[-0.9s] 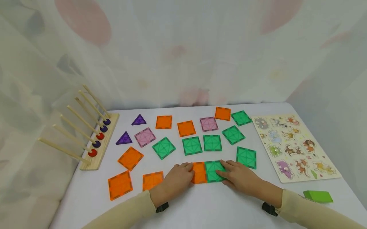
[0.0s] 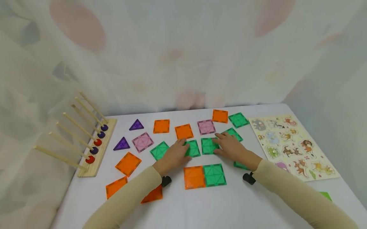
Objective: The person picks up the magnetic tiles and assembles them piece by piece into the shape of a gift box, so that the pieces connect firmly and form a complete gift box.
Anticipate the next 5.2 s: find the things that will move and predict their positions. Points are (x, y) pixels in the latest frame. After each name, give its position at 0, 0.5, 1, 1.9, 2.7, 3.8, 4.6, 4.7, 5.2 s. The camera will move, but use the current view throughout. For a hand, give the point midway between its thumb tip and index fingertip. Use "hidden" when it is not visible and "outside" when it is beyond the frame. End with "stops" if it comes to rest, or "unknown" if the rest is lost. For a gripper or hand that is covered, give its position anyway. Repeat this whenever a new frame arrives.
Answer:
green square magnetic tile: (191, 149) (190, 151) (191, 156) (192, 160) stops
green square magnetic tile: (210, 146) (210, 148) (208, 155) (210, 158) stops
left hand: (186, 152) (185, 154) (186, 159) (188, 167) (165, 151) (165, 155) (196, 162) (214, 170) (252, 187)
right hand: (209, 147) (209, 149) (208, 156) (209, 160) (230, 141) (229, 138) (230, 140) (229, 138) (227, 135)

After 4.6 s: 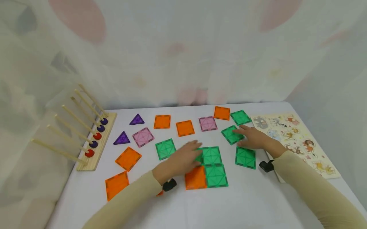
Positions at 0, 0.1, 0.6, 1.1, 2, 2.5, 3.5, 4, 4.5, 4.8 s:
green square magnetic tile: (232, 135) (232, 135) (232, 135) (234, 139) (230, 155) (233, 156) stops
green square magnetic tile: (245, 158) (245, 158) (246, 156) (241, 171) (235, 175) (240, 175) stops
orange square magnetic tile: (185, 128) (185, 128) (185, 128) (185, 128) (185, 128) (185, 128) (189, 131) (195, 136) stops
pink square magnetic tile: (208, 123) (208, 123) (208, 123) (208, 123) (208, 123) (208, 123) (208, 125) (214, 132) stops
left hand: (197, 159) (215, 168) (253, 185) (253, 203) (245, 209) (198, 143) (181, 139) (186, 144) stops
right hand: (231, 138) (230, 136) (229, 133) (230, 138) (226, 154) (220, 140) (207, 127) (215, 132) stops

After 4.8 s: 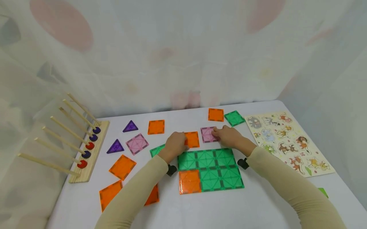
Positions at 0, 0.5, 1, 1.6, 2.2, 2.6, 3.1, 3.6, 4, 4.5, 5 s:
green square magnetic tile: (159, 153) (159, 153) (159, 153) (159, 153) (162, 154) (164, 155) (171, 160) stops
pink square magnetic tile: (209, 135) (204, 137) (203, 141) (205, 141) (208, 139) stops
orange square magnetic tile: (150, 194) (150, 194) (150, 194) (150, 194) (150, 194) (150, 194) (150, 194) (150, 194) (149, 191) (155, 189) (167, 185)
left hand: (182, 148) (181, 146) (180, 154) (183, 151) (161, 153) (159, 158) (168, 161) (166, 163) (145, 194) (148, 194) (160, 189)
right hand: (211, 136) (204, 140) (201, 147) (205, 149) (208, 147) stops

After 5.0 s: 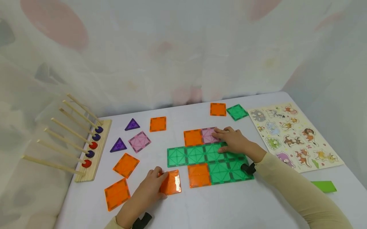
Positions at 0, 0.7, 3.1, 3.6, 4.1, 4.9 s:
orange square magnetic tile: (170, 183) (178, 178) (177, 174) stops
orange square magnetic tile: (126, 165) (126, 165) (174, 226) (209, 221) (227, 214) (224, 193)
orange square magnetic tile: (118, 194) (118, 194) hidden (134, 204) (185, 213) (202, 196)
left hand: (164, 187) (173, 180) unknown
right hand: (211, 143) (211, 143) outside outside (224, 227) (221, 202)

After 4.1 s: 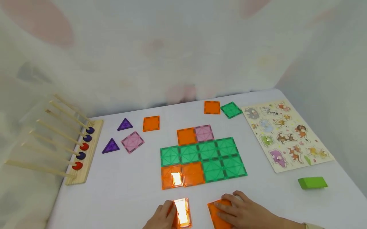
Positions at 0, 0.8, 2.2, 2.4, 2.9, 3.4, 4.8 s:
orange square magnetic tile: (221, 214) (218, 192) (214, 189) stops
orange square magnetic tile: (179, 214) (196, 196) (193, 193) stops
left hand: (176, 219) (189, 202) (184, 196) (184, 197) (161, 166) (149, 158) (155, 158)
right hand: (218, 226) (215, 201) (210, 197) (210, 197) (217, 167) (226, 152) (231, 148)

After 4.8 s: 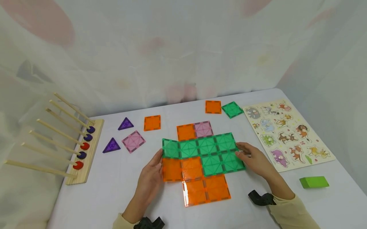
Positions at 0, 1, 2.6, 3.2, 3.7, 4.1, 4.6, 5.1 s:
green square magnetic tile: (171, 149) (174, 147) (177, 145) stops
green square magnetic tile: (226, 142) (226, 142) (226, 142) (226, 142) (219, 140) stops
green square magnetic tile: (233, 161) (232, 161) (232, 161) (232, 160) (224, 159) stops
orange square magnetic tile: (173, 170) (175, 168) (180, 167) stops
orange square magnetic tile: (217, 188) (215, 190) (215, 173) stops
orange square magnetic tile: (195, 192) (195, 193) (193, 176) stops
left hand: (157, 157) (166, 158) (180, 161) (180, 161) (180, 161) (166, 149) (167, 127) (166, 127)
right hand: (233, 148) (198, 195) (242, 137) (227, 145) (215, 150) (223, 133) (212, 122) (213, 124)

